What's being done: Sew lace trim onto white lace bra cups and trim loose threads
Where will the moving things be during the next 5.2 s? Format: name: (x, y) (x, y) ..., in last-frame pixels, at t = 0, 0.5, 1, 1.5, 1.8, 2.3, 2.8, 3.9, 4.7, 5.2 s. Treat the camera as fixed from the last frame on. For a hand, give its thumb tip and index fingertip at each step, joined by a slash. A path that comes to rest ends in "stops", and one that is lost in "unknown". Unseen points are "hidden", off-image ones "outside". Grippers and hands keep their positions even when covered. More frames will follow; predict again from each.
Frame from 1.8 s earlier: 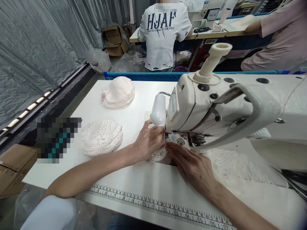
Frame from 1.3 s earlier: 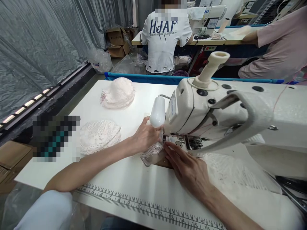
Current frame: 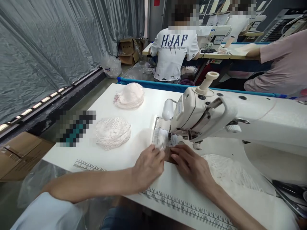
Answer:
white lace bra cup: (153, 142) (142, 179) (147, 213) outside outside outside outside outside outside outside
left hand: (163, 160)/(162, 162) (157, 158)/(153, 150) (151, 197)/(151, 182) outside/(162, 221) outside outside outside outside outside outside
right hand: (175, 155)/(172, 150) (157, 166)/(161, 151) (165, 196)/(163, 200) outside outside outside outside outside outside outside

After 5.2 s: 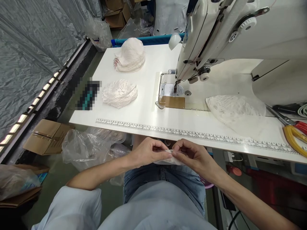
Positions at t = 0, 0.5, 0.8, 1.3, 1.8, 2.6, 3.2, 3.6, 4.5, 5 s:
white lace bra cup: (169, 158) (172, 159) (173, 159) (160, 112) (162, 110) (167, 107) (167, 97) (165, 88) (158, 83) (157, 99)
left hand: (174, 156)/(171, 157) (170, 154)/(169, 154) (175, 152)/(173, 154) (171, 98)/(168, 100) (176, 96)/(174, 98) (168, 95)/(169, 98) (170, 88)/(172, 93) (167, 96)/(167, 103) (165, 93)/(166, 98) (177, 107)/(174, 100)
right hand: (173, 151)/(176, 154) (177, 165)/(182, 169) (175, 158)/(179, 161) (184, 103)/(185, 110) (185, 102)/(176, 102) (186, 100)/(175, 101) (179, 106)/(175, 98) (181, 104)/(178, 101) (180, 105)/(176, 98) (187, 101)/(180, 98)

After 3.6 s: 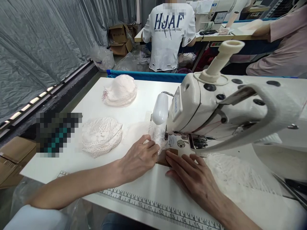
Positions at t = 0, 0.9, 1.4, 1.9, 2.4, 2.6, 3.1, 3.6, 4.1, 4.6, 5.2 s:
white lace bra cup: (152, 137) (144, 129) (141, 154) (128, 171) outside outside outside outside (123, 215) (139, 159) (140, 144)
left hand: (153, 150)/(154, 157) (152, 144)/(153, 148) (164, 176)/(162, 159) (112, 201)/(116, 192) outside outside outside outside (144, 197)/(139, 187) (156, 145)/(152, 139) (162, 149)/(165, 147)
right hand: (171, 167)/(167, 160) (169, 167)/(165, 153) (177, 174)/(168, 162) (115, 220)/(118, 195) outside outside outside outside (147, 211)/(151, 195) (175, 165)/(159, 159) (178, 162)/(167, 156)

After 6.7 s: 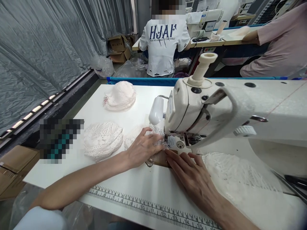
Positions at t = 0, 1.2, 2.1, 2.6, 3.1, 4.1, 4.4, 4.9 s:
white lace bra cup: (144, 138) (143, 134) (143, 129) (172, 190) (185, 214) (159, 216) outside outside
stack of white lace pieces: (240, 178) (240, 178) (240, 178) (238, 176) (234, 203) (275, 205) stops
left hand: (159, 144)/(164, 146) (162, 149)/(166, 150) (159, 141)/(164, 140) outside (201, 191)/(212, 198) (159, 202)/(165, 168) (172, 226)/(161, 221) (168, 229)/(165, 207)
right hand: (179, 163)/(167, 159) (178, 162)/(166, 157) (168, 171)/(164, 164) (243, 188)/(235, 186) outside/(247, 206) (164, 188)/(171, 195) outside/(170, 210) (177, 218)/(186, 217)

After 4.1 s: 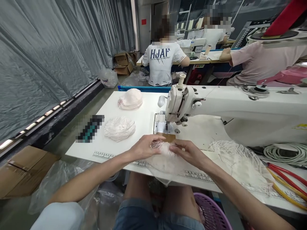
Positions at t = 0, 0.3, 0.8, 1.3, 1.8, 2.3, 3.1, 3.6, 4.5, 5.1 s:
white lace bra cup: (166, 161) (164, 167) (167, 171) (166, 153) (168, 153) (168, 136) (167, 131) (170, 134) (170, 132) (170, 132)
left hand: (165, 152)/(168, 137) (173, 152)/(167, 156) (171, 156)/(169, 151) (168, 137)/(168, 137) (165, 136)/(168, 138) (164, 127)/(162, 129) (163, 131)/(159, 134) (169, 144)/(166, 139) (164, 139)/(164, 142) (164, 140)/(166, 142)
right hand: (168, 144)/(172, 152) (173, 157)/(172, 152) (175, 154)/(180, 156) (170, 147)/(168, 143) (170, 146)/(169, 141) (172, 131)/(171, 127) (170, 136)/(167, 136) (171, 142)/(172, 139) (175, 144)/(169, 144) (172, 144)/(169, 143)

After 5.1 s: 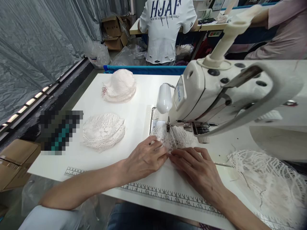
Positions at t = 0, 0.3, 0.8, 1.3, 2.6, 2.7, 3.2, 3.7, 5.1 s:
white lace bra cup: (173, 139) (171, 134) (163, 123) (163, 123) (154, 129) (148, 137) (139, 159) (143, 157) (143, 161)
left hand: (163, 154)/(166, 155) (163, 149)/(166, 150) (162, 134)/(168, 133) (164, 138)/(168, 136) (148, 143)/(150, 148) (142, 154)/(144, 158) (152, 148)/(177, 150) (158, 139)/(154, 140) (156, 142)/(163, 143)
right hand: (175, 161)/(170, 157) (170, 167)/(171, 145) (172, 145)/(171, 129) (171, 155)/(171, 138) (162, 161)/(167, 144) (161, 161)/(165, 150) (172, 167)/(162, 165) (175, 156)/(168, 155) (177, 156)/(168, 156)

